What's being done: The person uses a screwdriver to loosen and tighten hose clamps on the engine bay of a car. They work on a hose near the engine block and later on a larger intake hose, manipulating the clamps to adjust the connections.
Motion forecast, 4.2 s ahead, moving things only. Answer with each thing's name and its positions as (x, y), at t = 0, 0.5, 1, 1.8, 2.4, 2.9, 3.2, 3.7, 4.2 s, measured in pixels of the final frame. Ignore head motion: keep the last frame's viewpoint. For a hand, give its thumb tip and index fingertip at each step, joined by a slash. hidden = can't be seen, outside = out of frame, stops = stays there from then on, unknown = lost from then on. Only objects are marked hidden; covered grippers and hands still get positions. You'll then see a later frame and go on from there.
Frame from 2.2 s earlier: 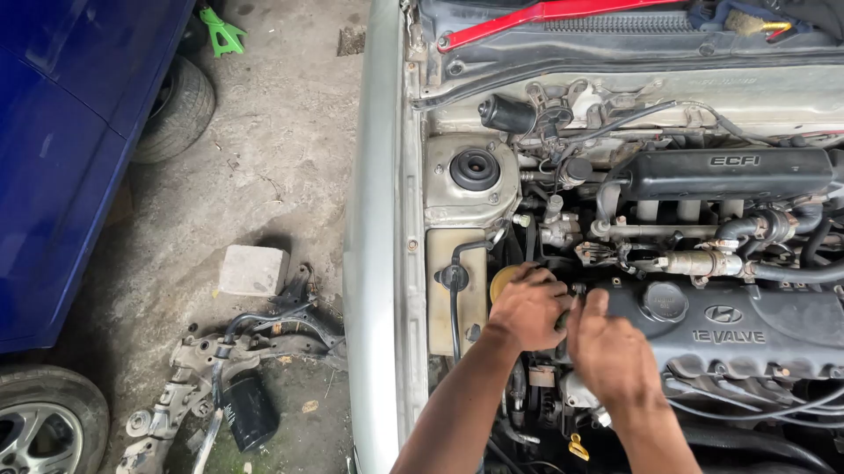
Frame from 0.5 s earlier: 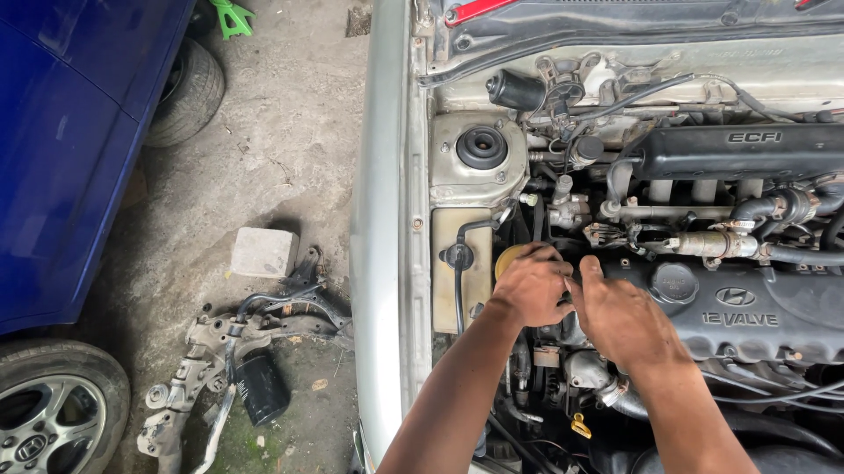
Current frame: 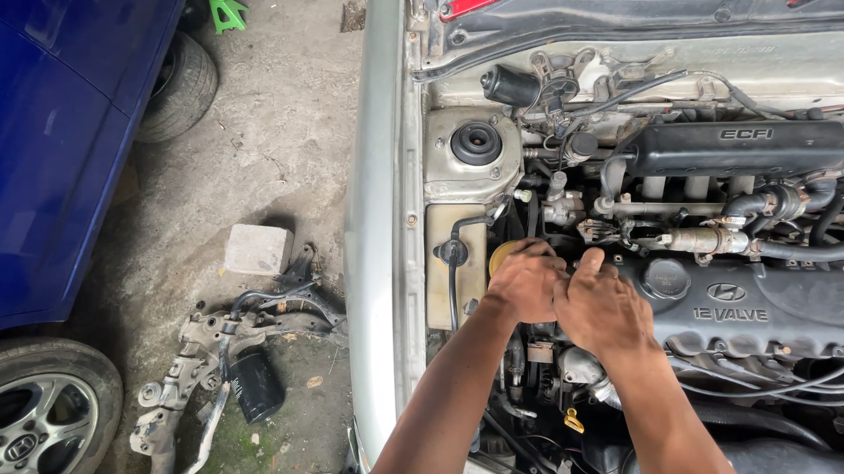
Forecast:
left hand: (575, 292)/(562, 288) (571, 311)/(556, 291) (576, 275)/(552, 269) (571, 283)/(563, 280) (562, 290)/(565, 286) (563, 294)/(557, 292) (566, 283)/(564, 283) (564, 283)/(557, 292) (555, 288)/(559, 266)
right hand: (556, 270)/(587, 277) (568, 266)/(601, 274) (571, 275)/(583, 302) (560, 282)/(587, 297) (546, 269)/(586, 273) (568, 265)/(580, 310) (540, 269)/(568, 281) (550, 268)/(581, 309) (540, 262)/(589, 264)

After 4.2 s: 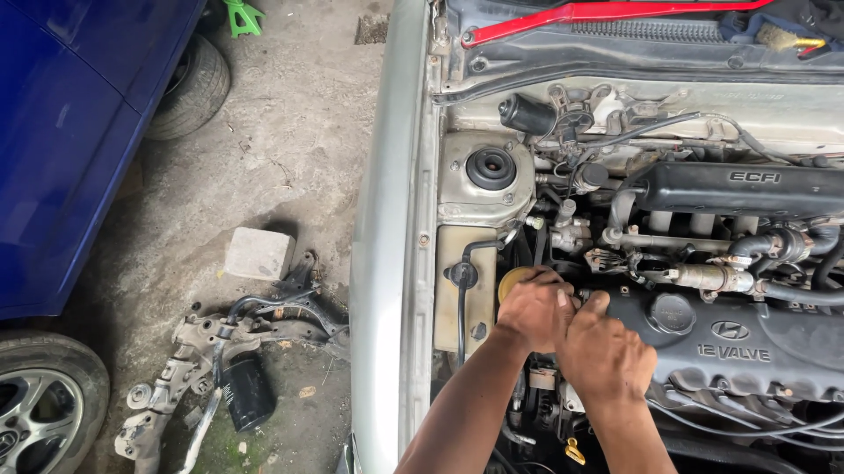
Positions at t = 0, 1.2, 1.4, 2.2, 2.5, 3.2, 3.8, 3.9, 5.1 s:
left hand: (567, 319)/(572, 297) (575, 325)/(570, 323) (575, 329)/(569, 326) (575, 318)/(559, 329) (573, 329)/(571, 318) (578, 319)/(564, 328) (574, 320)/(572, 323) (584, 325)/(578, 315) (637, 264)/(617, 243)
right hand: (559, 295)/(605, 299) (563, 301)/(613, 302) (562, 303)/(605, 312) (587, 291)/(592, 350) (562, 298)/(613, 303) (569, 295)/(619, 296) (560, 304)/(597, 317) (563, 309)/(607, 327) (691, 246)/(705, 243)

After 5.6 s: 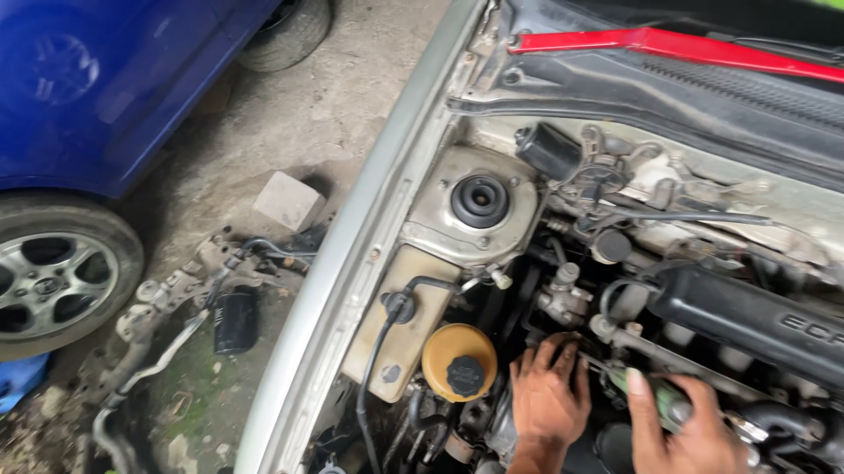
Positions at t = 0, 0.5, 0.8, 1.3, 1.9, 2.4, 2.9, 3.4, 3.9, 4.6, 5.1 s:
green-handled screwdriver: (633, 383) (616, 356) (618, 368) (602, 365) (610, 355) (607, 354) (601, 356) (604, 358) (603, 362) (608, 358) (602, 348)
left hand: (585, 361)/(578, 342) (579, 359)/(571, 334) (581, 368)/(572, 364) (578, 369)/(572, 337) (574, 364)/(568, 336) (575, 366)/(567, 333) stops
right hand: (634, 376)/(666, 382) (648, 367)/(640, 327) (632, 369)/(647, 347) (624, 371)/(619, 332) (622, 346)/(645, 323) (631, 362)/(627, 321) (604, 352)/(617, 320) (610, 353)/(630, 327) (620, 365)/(617, 329) (600, 300)/(661, 346) (602, 291)/(659, 329)

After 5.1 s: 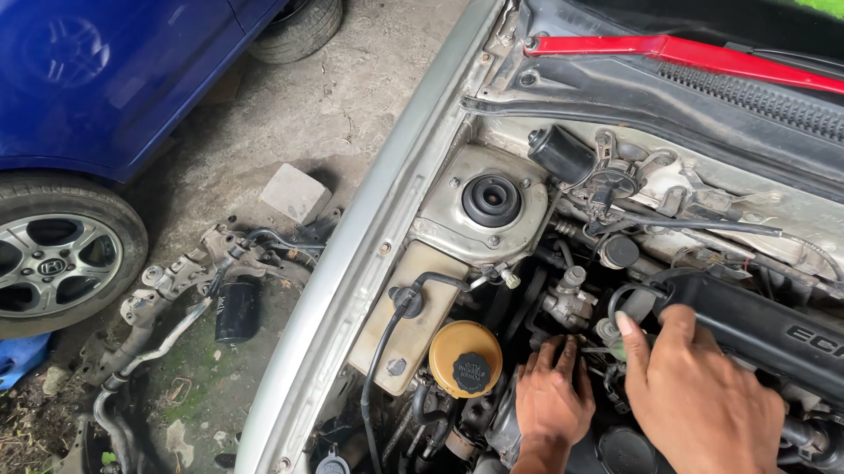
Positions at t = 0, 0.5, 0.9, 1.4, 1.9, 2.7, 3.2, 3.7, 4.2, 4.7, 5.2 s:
green-handled screwdriver: (617, 350) (622, 359) (619, 356) (607, 346) (606, 332) (609, 334) (613, 325) (612, 330) (602, 334) (603, 329) (600, 327)
right hand: (621, 294)/(675, 334) (632, 318)/(675, 345) (623, 340)/(660, 357) (603, 317)/(634, 324) (607, 316)/(646, 320) (614, 308)/(664, 308) (627, 288)/(678, 295) (628, 315)/(665, 327) (610, 304)/(662, 314) (605, 303)/(660, 325) (616, 316)/(644, 326)

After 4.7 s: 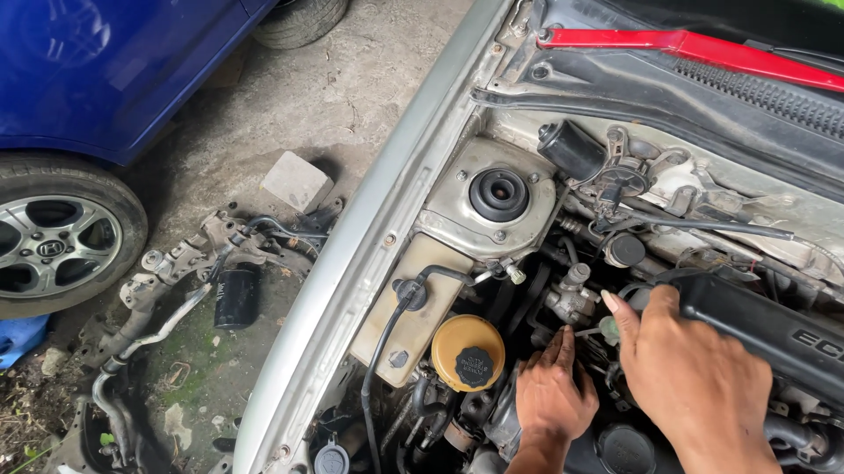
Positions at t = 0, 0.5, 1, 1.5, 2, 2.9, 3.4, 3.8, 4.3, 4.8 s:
green-handled screwdriver: (609, 329) (606, 327) (616, 341) (619, 344) (618, 336) (602, 334) hidden hidden hidden hidden
right hand: (613, 303)/(667, 327) (623, 317)/(651, 328) (627, 314)/(689, 322) (626, 329)/(680, 350) (622, 321)/(674, 333) (613, 321)/(659, 326) unknown

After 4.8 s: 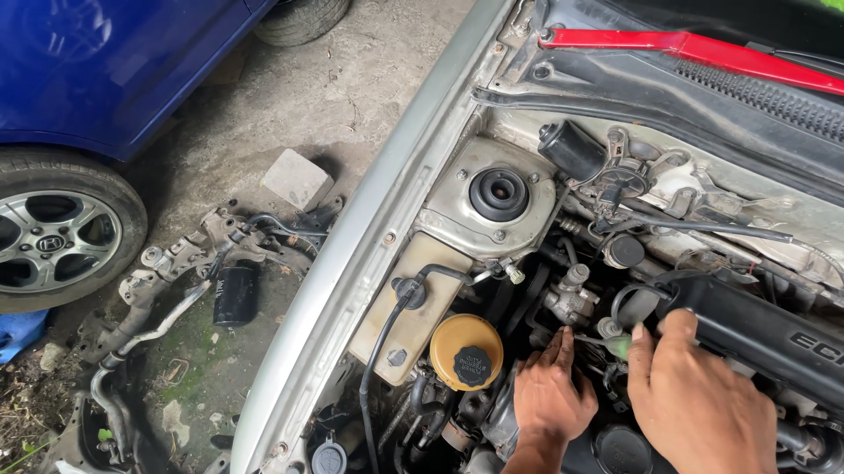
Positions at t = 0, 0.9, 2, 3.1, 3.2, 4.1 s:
green-handled screwdriver: hidden hidden (651, 364) (623, 337) (631, 340) (647, 338)
left hand: (586, 383)/(565, 326) (586, 381)/(564, 325) (580, 384)/(586, 327) stops

